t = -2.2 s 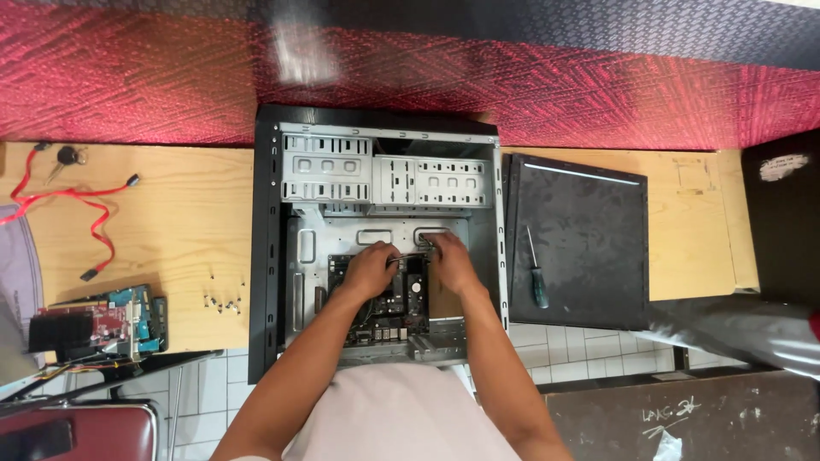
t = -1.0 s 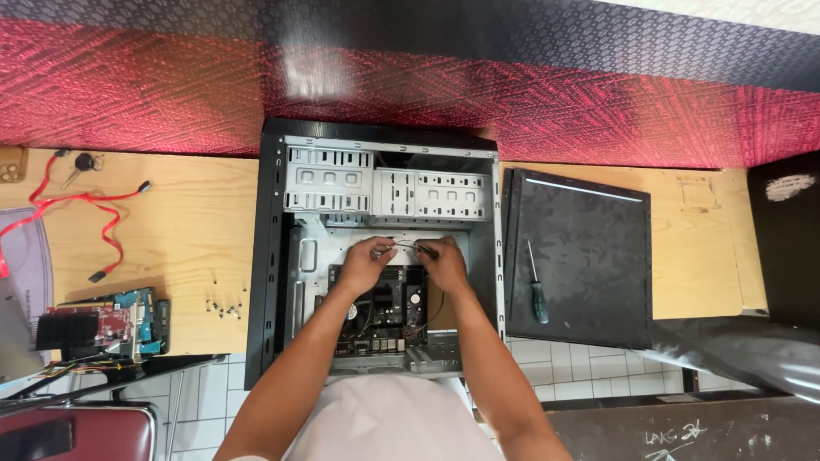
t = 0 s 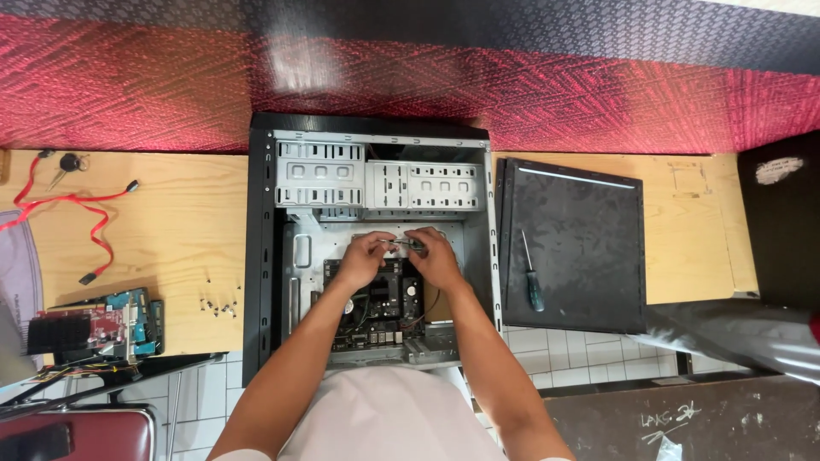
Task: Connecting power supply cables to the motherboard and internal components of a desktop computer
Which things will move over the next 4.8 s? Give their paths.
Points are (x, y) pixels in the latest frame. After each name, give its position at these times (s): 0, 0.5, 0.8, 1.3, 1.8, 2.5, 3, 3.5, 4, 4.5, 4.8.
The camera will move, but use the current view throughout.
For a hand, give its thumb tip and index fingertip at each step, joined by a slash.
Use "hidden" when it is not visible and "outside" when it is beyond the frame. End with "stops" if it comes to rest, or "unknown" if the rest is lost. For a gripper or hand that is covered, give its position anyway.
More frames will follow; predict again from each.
left hand: (384, 245)/(394, 238) (381, 245)/(385, 237) (383, 238)/(388, 234) (391, 240)/(393, 239) (396, 248)/(397, 244) (384, 239)/(386, 242) (372, 236)/(375, 240) (378, 239)/(381, 243) (386, 244)/(387, 241) (381, 247)/(378, 241) (371, 239)/(374, 242)
right hand: (409, 252)/(404, 234) (413, 243)/(408, 234) (410, 241)/(408, 236) (428, 232)/(425, 235) (421, 233)/(422, 237) (432, 231)/(427, 232) (405, 252)/(402, 251) (396, 243)/(394, 245) (399, 242)/(396, 245) (393, 250)/(391, 248) (386, 254)/(385, 253)

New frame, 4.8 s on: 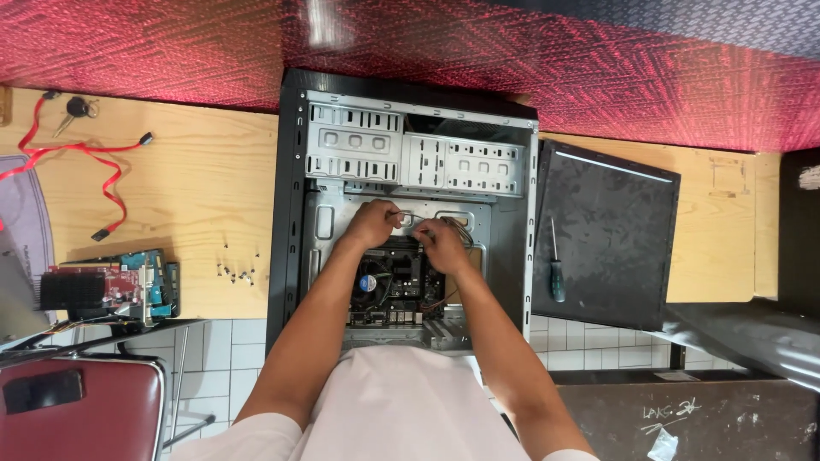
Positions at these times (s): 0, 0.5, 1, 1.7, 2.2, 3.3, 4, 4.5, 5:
left hand: (400, 215)/(401, 218) (396, 214)/(396, 217) (395, 213)/(396, 214) (396, 213)/(397, 213) (395, 214)/(397, 215) (402, 222)/(399, 209) (396, 214)/(397, 212) (399, 195)/(402, 195) (407, 203)/(406, 200)
right hand: (413, 233)/(412, 231) (412, 235)/(410, 233) (409, 234)/(407, 233) (406, 236)/(406, 236) (406, 235)/(406, 234) (422, 220)/(420, 216) (427, 221)/(424, 209) stops

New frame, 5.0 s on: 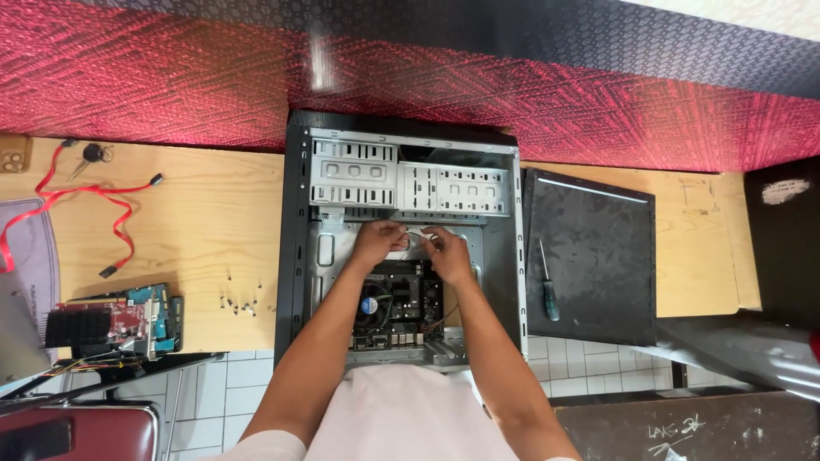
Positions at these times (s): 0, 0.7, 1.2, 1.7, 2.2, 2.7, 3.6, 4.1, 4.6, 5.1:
right hand: (423, 238)/(423, 231) (423, 238)/(422, 233) (418, 239)/(415, 234) (414, 254)/(412, 253) (416, 248)/(414, 252) (418, 249)/(417, 251) stops

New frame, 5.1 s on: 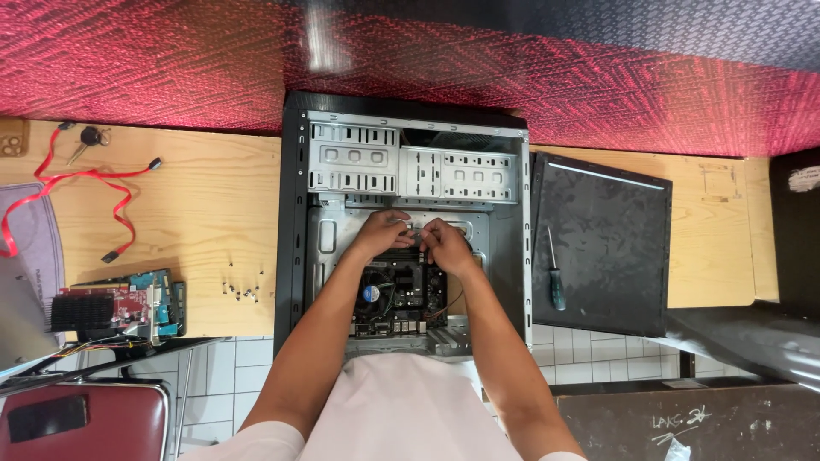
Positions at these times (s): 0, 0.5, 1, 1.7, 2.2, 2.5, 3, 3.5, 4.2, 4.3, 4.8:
left hand: (407, 226)/(410, 218) (407, 227)/(408, 217) (408, 248)/(408, 227) (399, 244)/(401, 228) (400, 246)/(401, 228) (400, 245)/(401, 228) (405, 246)/(407, 232) (402, 242)/(405, 230) stops
right hand: (423, 232)/(421, 235) (421, 234)/(420, 236) (419, 239)/(418, 241) (411, 249)/(414, 249) (409, 251)/(412, 251) (410, 248)/(412, 249) (417, 238)/(418, 240) (418, 240)/(418, 242) (408, 243)/(408, 243) stops

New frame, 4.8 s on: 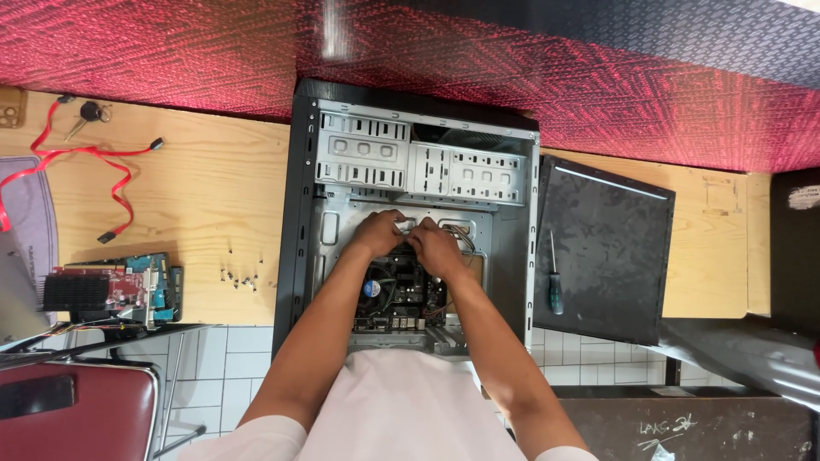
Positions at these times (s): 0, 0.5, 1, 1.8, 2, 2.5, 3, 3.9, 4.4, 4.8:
thin wire bundle with small connectors: (409, 229) (407, 232) (408, 232) (418, 228) (421, 227) (425, 224) (427, 225) (425, 225) (427, 223) (437, 232)
left hand: (402, 240)/(403, 223) (403, 239)/(403, 223) (404, 238)/(402, 222) (403, 234)/(406, 226) (411, 229)/(417, 226) (408, 245)/(408, 240) stops
right hand: (409, 241)/(411, 242) (411, 244)/(411, 244) (411, 244)/(411, 244) (423, 230)/(416, 222) (421, 226)/(416, 217) (429, 223)/(424, 221) (428, 223)/(423, 222) (427, 222)/(421, 221) (427, 223)/(422, 218) (442, 235)/(437, 227)

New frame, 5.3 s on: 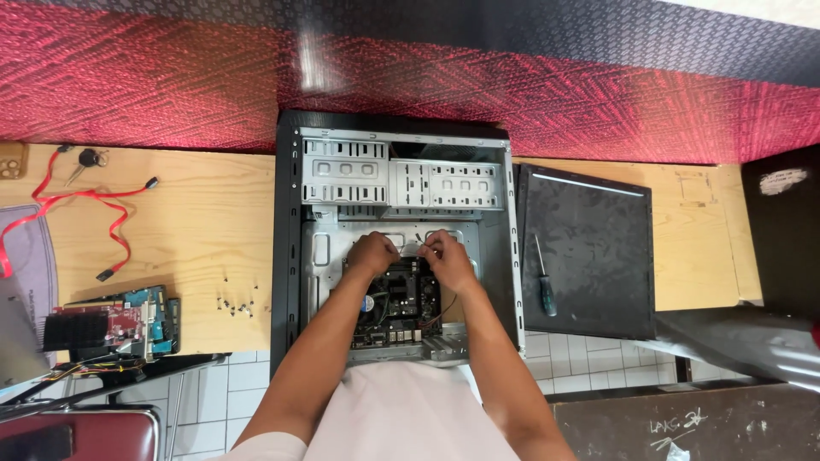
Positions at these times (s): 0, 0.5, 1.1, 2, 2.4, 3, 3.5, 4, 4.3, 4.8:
left hand: (399, 257)/(397, 257) (402, 257)/(400, 256) (394, 256)/(391, 258) (400, 259)/(398, 259) (402, 240)/(403, 233) (402, 234)/(404, 235) (400, 227)/(403, 232) (403, 241)/(406, 232) (401, 239)/(403, 234) (397, 249)/(401, 244)
right hand: (423, 248)/(425, 244) (421, 246)/(422, 244) (418, 246)/(418, 247) (420, 242)/(414, 238) (418, 244)/(409, 236) (415, 244)/(413, 238) (417, 242)/(414, 237) (417, 242)/(413, 237) (415, 244)/(411, 239) (416, 244)/(412, 245)

